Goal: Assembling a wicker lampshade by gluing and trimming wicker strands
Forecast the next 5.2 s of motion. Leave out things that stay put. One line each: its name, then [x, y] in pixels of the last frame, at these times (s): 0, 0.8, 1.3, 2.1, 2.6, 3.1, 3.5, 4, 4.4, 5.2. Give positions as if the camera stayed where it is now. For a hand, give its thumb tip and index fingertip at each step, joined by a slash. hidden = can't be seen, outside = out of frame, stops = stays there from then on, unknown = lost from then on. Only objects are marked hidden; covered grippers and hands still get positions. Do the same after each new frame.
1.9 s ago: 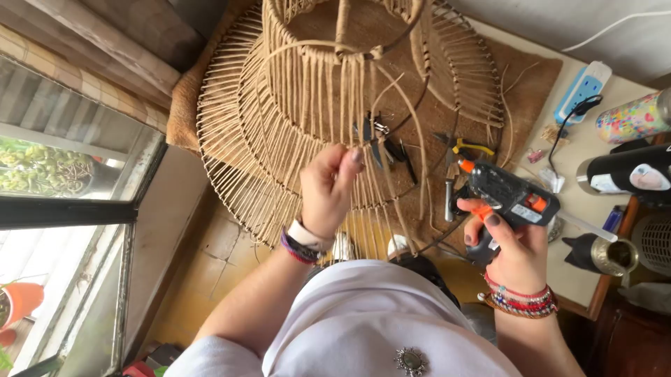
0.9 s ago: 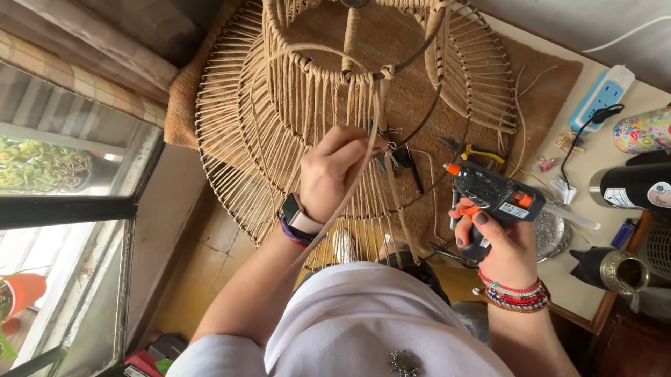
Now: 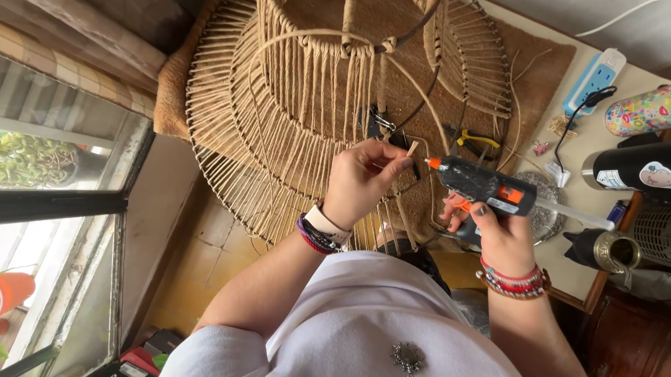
black and orange hot glue gun: [482, 186] [473, 186] [472, 186] [428, 165] [419, 169] [415, 176] [413, 174] [413, 177] [408, 175] [429, 166]
left hand: [412, 158]/[407, 160] [408, 166]/[404, 161] [409, 165]/[405, 162] [431, 180]/[425, 174] [424, 185]/[410, 186] [425, 195]/[413, 186] [421, 195]/[410, 188] [427, 197]/[410, 195] [416, 196]/[401, 201] [440, 205]/[414, 184]
right hand: [476, 204]/[457, 201] [461, 194]/[455, 217] [463, 196]/[451, 214] [429, 215]/[433, 221] [465, 191]/[465, 186] [455, 198]/[451, 219] [449, 197]/[440, 214] [454, 204]/[438, 226] [446, 204]/[442, 213] [413, 198]/[420, 181]

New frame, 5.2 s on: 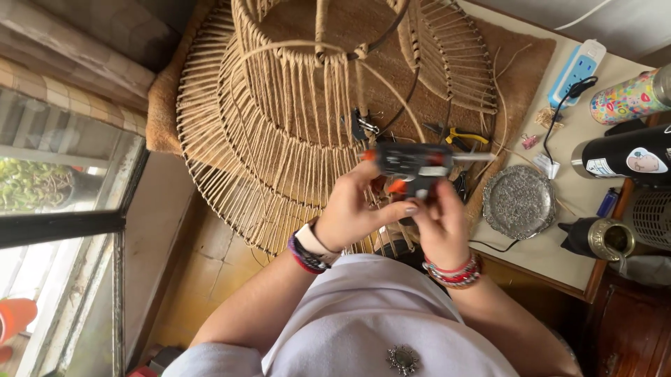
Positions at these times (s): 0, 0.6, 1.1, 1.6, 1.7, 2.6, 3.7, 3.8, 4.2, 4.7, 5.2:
black and orange hot glue gun: [413, 165] [454, 185] [464, 191] [459, 193] [459, 190] [450, 181] stops
short wicker strand: hidden [379, 158] [383, 174] [381, 162] [389, 161] stops
left hand: [424, 204]/[399, 185] [378, 167]/[381, 164] [380, 184]/[381, 183] [376, 168]/[376, 173] stops
right hand: [400, 198]/[407, 181] [441, 212]/[433, 193] [450, 211]/[442, 192] [441, 211]/[434, 209] [445, 205]/[435, 201] [441, 189]/[435, 211] [443, 191]/[433, 212] [436, 188]/[427, 204] [440, 196]/[428, 207] [440, 195]/[431, 213] [438, 193]/[432, 213]

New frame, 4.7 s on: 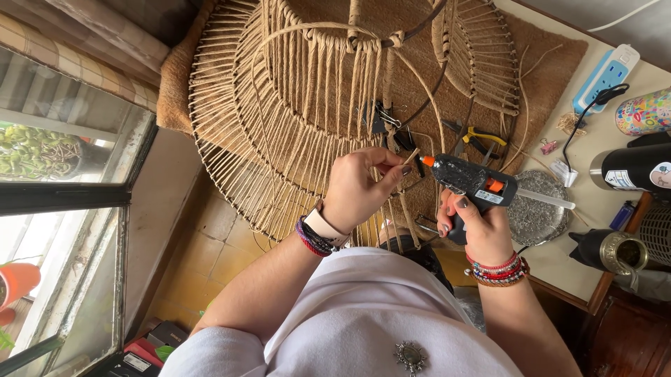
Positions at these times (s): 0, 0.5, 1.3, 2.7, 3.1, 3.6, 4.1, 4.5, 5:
black and orange hot glue gun: [472, 182] [471, 181] [470, 182] [471, 180] [470, 178] [472, 171] [464, 166] [465, 171] [468, 172]
right hand: [459, 197]/[447, 214] [457, 194]/[448, 215] [456, 195]/[447, 214] [460, 191]/[449, 213] [459, 191]/[448, 211] [496, 186]/[431, 173] [466, 184]/[458, 151] [478, 180]/[448, 183] [467, 186]/[444, 180]

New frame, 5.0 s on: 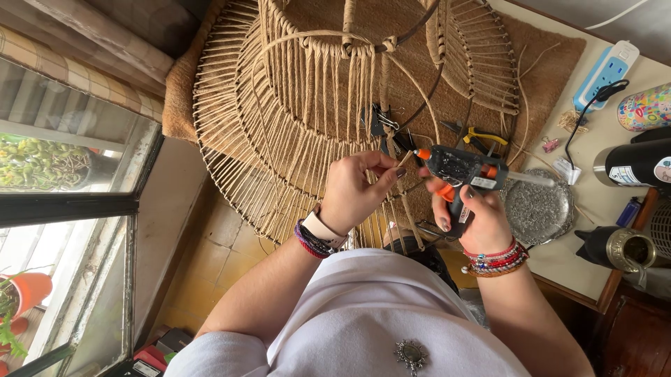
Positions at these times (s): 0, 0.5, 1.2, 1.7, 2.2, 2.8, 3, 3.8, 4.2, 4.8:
right hand: [464, 186]/[441, 180] [466, 179]/[441, 200] [465, 181]/[446, 204] [464, 182]/[447, 205] [461, 182]/[446, 207] [466, 183]/[436, 194] [467, 180]/[438, 199] [463, 181]/[442, 204] [451, 186]/[439, 210] [447, 186]/[438, 209]

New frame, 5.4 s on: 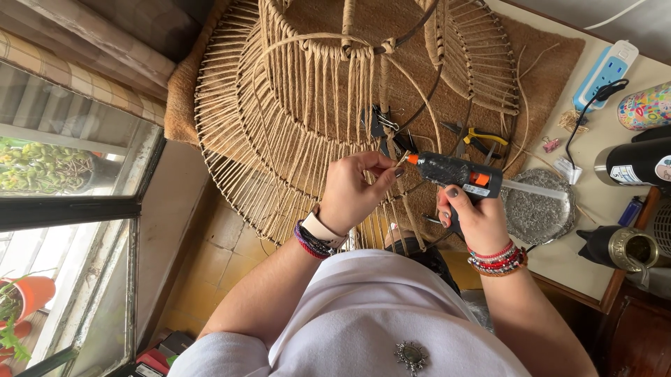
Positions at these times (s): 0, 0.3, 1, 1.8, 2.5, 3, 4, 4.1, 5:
black and orange hot glue gun: [458, 176] [459, 177] [461, 175] [459, 177] [473, 179] [519, 212] [531, 206] stops
short wicker strand: [402, 160] [402, 160] [401, 160] [401, 161] [405, 165] [421, 177] [399, 169] [399, 172] [404, 180]
long looped wicker strand: [403, 71] [403, 71] [403, 71] [403, 71] [403, 71] [403, 71] [416, 81] [422, 75] [430, 62]
left hand: [393, 171]/[396, 171] [391, 169]/[394, 170] [392, 171]/[394, 171] [391, 174]/[394, 172] [394, 175]/[396, 174] [414, 184]/[417, 179] [400, 181]/[398, 175] [396, 184]/[397, 176] [397, 188]/[402, 181]
right hand: [447, 183]/[440, 203] [450, 189]/[440, 189] [454, 180]/[443, 204] [449, 181]/[444, 201] [458, 191]/[457, 193] [520, 209]/[510, 211] [439, 191]/[429, 190] [440, 183]/[431, 177] [430, 167]/[432, 159]

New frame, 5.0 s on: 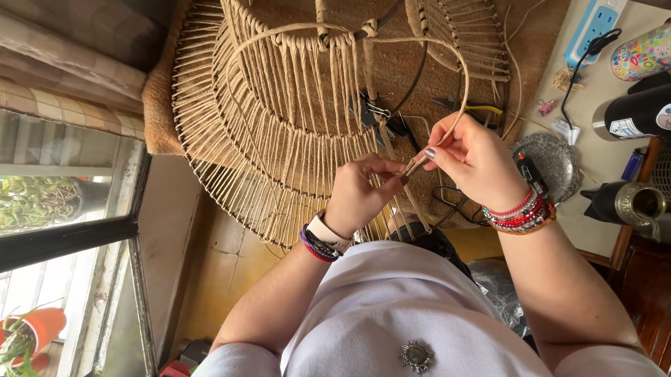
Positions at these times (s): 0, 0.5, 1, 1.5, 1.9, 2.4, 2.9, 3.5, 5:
short wicker strand: [407, 170] [408, 169] [412, 171] [418, 173] [428, 177] [436, 173] [437, 167] [433, 172] hidden
long looped wicker strand: [419, 40] [424, 37] [421, 35] [423, 39] [435, 49] [430, 56] [433, 48] [431, 49] [422, 55]
yellow-handled pliers: [474, 109] [474, 109] [474, 109] [474, 109] [474, 109] [474, 109] [462, 103] [501, 82] [456, 185]
left hand: [400, 178]/[405, 170] [402, 178]/[407, 170] [414, 176]/[411, 174] [420, 179]/[418, 178] [439, 174]/[436, 176] [444, 174]/[442, 173] [447, 168]/[443, 168] [447, 171]/[440, 171] [421, 182]/[416, 185]
right hand: [432, 152]/[433, 143] [430, 145]/[430, 138] [431, 152]/[431, 143] [434, 153]/[433, 142] [486, 151]/[489, 145] [465, 153]/[485, 147] [473, 105]/[474, 103] [495, 101]/[509, 81] [472, 188]/[462, 178]

